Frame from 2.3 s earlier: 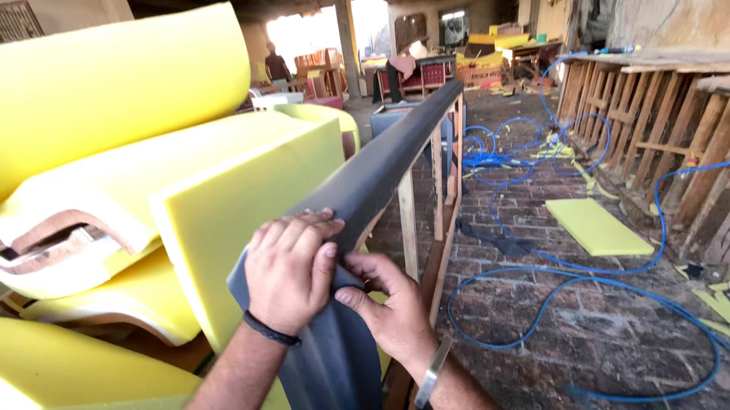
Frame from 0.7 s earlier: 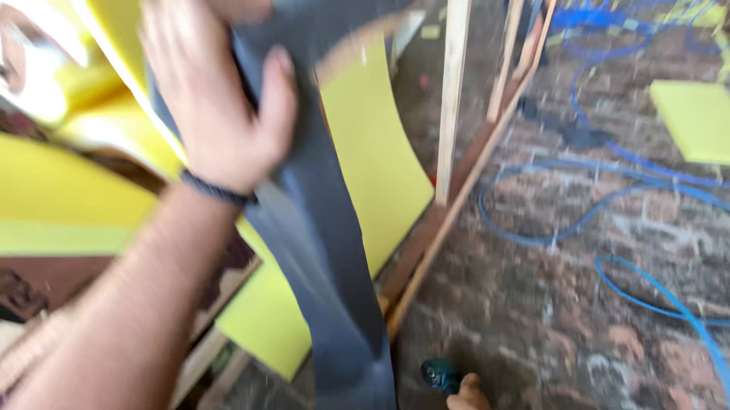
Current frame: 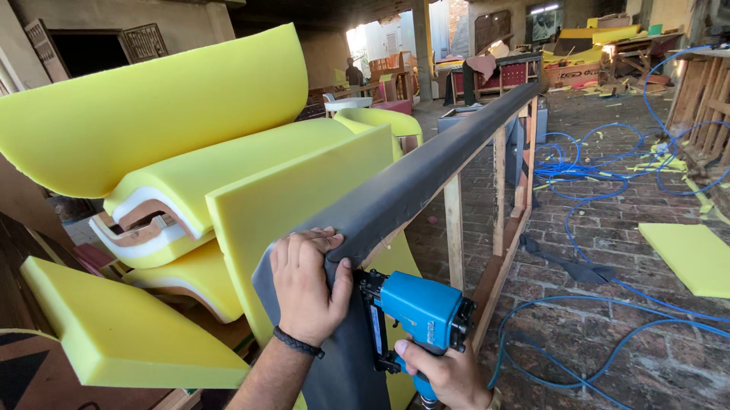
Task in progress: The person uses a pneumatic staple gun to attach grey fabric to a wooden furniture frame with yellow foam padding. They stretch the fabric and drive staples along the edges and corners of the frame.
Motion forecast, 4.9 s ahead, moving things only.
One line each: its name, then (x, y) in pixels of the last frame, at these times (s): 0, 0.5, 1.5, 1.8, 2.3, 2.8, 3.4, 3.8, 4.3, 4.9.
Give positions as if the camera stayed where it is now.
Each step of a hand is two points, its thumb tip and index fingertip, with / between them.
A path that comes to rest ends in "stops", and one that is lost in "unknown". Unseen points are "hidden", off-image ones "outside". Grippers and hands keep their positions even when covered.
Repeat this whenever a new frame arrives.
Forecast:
blue pneumatic staple gun: (415, 319) (424, 319) (425, 310) (458, 346) (441, 365) (433, 368) (442, 361) (469, 409) outside outside
left hand: (344, 263)/(335, 242) (337, 310)/(300, 271) (383, 343)/(340, 316) (383, 343)/(336, 314) (383, 357)/(333, 324) (377, 406)/(341, 372) (395, 401)/(356, 387) unknown
right hand: (400, 344)/(403, 336) (403, 337)/(400, 328) (413, 338)/(423, 333) (436, 365)/(441, 355) (432, 392)/(437, 382) (412, 382)/(414, 369) (412, 385)/(423, 377) outside outside outside

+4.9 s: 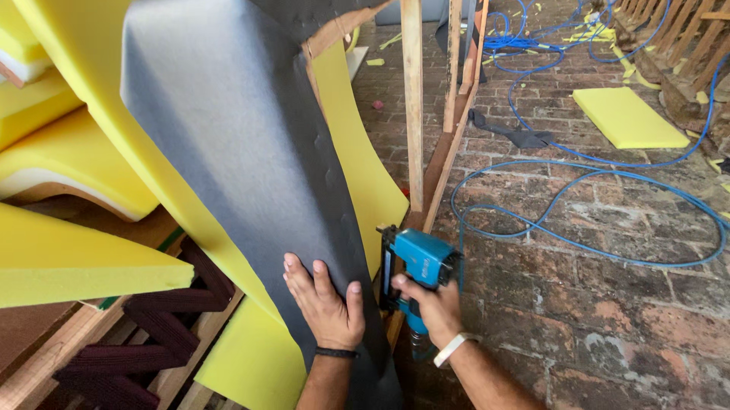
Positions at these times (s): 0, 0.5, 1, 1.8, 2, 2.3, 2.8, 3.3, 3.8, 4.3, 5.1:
blue pneumatic staple gun: (417, 269) (393, 264) (397, 265) (415, 304) (412, 313) (422, 326) (414, 391) (407, 406) (394, 402) (385, 382) (412, 368)
left hand: (356, 284)/(314, 261) (354, 280)/(308, 266) (371, 297)/(314, 290) (376, 303)/(313, 289) (378, 314)/(315, 293) (365, 347)/(318, 299) (374, 351)/(309, 304) (384, 313)/(382, 301) (388, 304)/(384, 302) (392, 280)/(394, 274) (346, 162)/(346, 136)
right hand: (397, 283)/(402, 277) (374, 289)/(381, 277) (379, 286)/(387, 281) (414, 329)/(414, 307) (415, 336)/(419, 309) (414, 346)/(411, 333) (404, 376)/(395, 375) (396, 387)/(387, 382) (386, 384)/(378, 378) (378, 372)/(369, 365) (401, 353)/(386, 342)

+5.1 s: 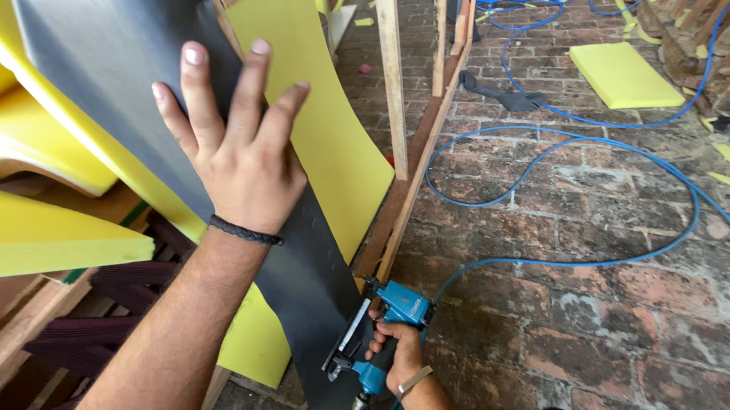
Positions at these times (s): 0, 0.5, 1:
blue pneumatic staple gun: (387, 327) (400, 338) (677, 344)
left hand: (299, 121)/(297, 91) (335, 232)/(350, 221) (562, 347)/(558, 185)
right hand: (376, 313)/(363, 304) (396, 320)/(381, 308) (666, 359)/(579, 308)

